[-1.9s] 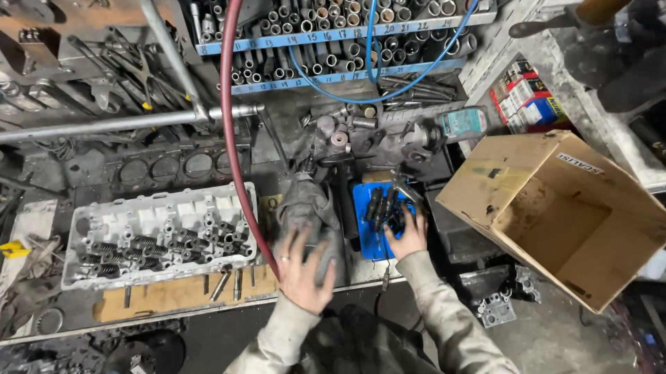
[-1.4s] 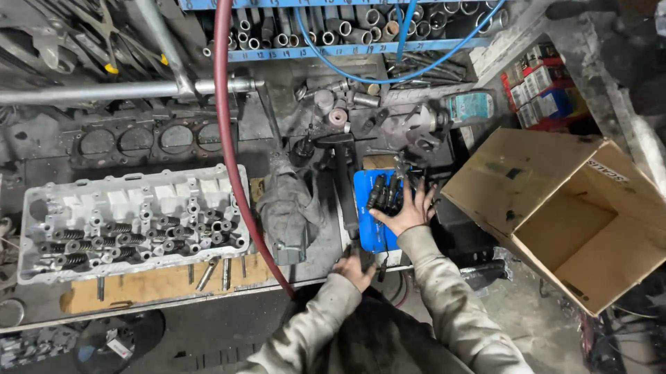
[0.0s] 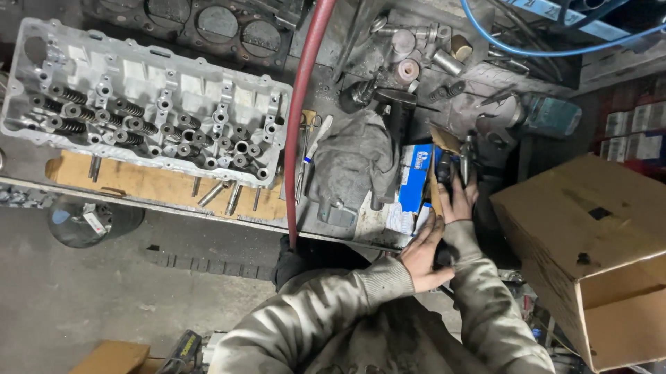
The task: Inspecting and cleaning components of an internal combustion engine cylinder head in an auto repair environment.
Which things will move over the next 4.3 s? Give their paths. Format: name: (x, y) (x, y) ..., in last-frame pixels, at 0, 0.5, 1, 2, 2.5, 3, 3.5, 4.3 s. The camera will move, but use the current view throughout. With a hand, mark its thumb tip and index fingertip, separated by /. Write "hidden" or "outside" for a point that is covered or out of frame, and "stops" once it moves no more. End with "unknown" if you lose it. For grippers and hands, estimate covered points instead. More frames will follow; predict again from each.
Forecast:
open brown cardboard box: (588, 255) (588, 255) (588, 255) (588, 255) (525, 258) (562, 350) outside (366, 316)
flat blue parts box: (421, 185) (425, 182) (436, 182) stops
left hand: (452, 274)/(439, 217) (393, 229)/(391, 197) (376, 212)/(378, 190) (458, 218)/(474, 205) (502, 233)/(525, 195) (514, 310)/(540, 274) outside/(474, 362) (327, 326)/(329, 284)
right hand: (438, 188)/(452, 168) (405, 174)/(441, 152) (415, 179)/(452, 160) (545, 278)/(578, 276) (464, 274)/(484, 258) (473, 357)/(504, 322) outside (326, 361)/(324, 347)

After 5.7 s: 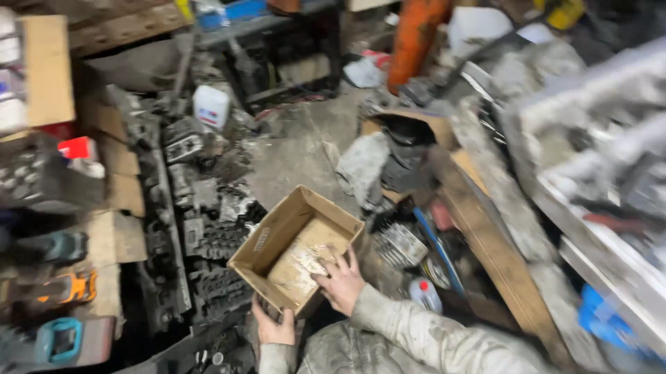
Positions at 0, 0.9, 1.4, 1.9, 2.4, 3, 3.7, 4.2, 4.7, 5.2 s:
open brown cardboard box: (297, 252) (247, 247) stops
perforated metal tray with round parts: (47, 171) (47, 171) (47, 171) (47, 171) (47, 171) (91, 148) (66, 127) (44, 117) (46, 125) (46, 125)
teal cordless impact driver: (52, 247) (52, 247) (52, 247) (52, 247) (52, 247) (52, 247) (52, 247) (52, 247) (94, 223) (107, 217)
left hand: (289, 307)/(256, 290) (275, 209)/(257, 222) (233, 166)/(224, 173) (101, 122)/(69, 128) (116, 125)/(80, 128) (127, 123)/(121, 126) (105, 117)/(94, 118) (86, 122)/(65, 120) (96, 179)/(61, 179) (111, 187)/(82, 185)
right hand: (325, 294)/(314, 273) (273, 180)/(263, 187) (218, 148)/(204, 152) (103, 89)/(89, 89) (110, 99)/(72, 89) (125, 95)/(116, 93) (104, 88)/(95, 82) (78, 86)/(62, 81) (124, 154)/(99, 153) (109, 180)/(60, 179)

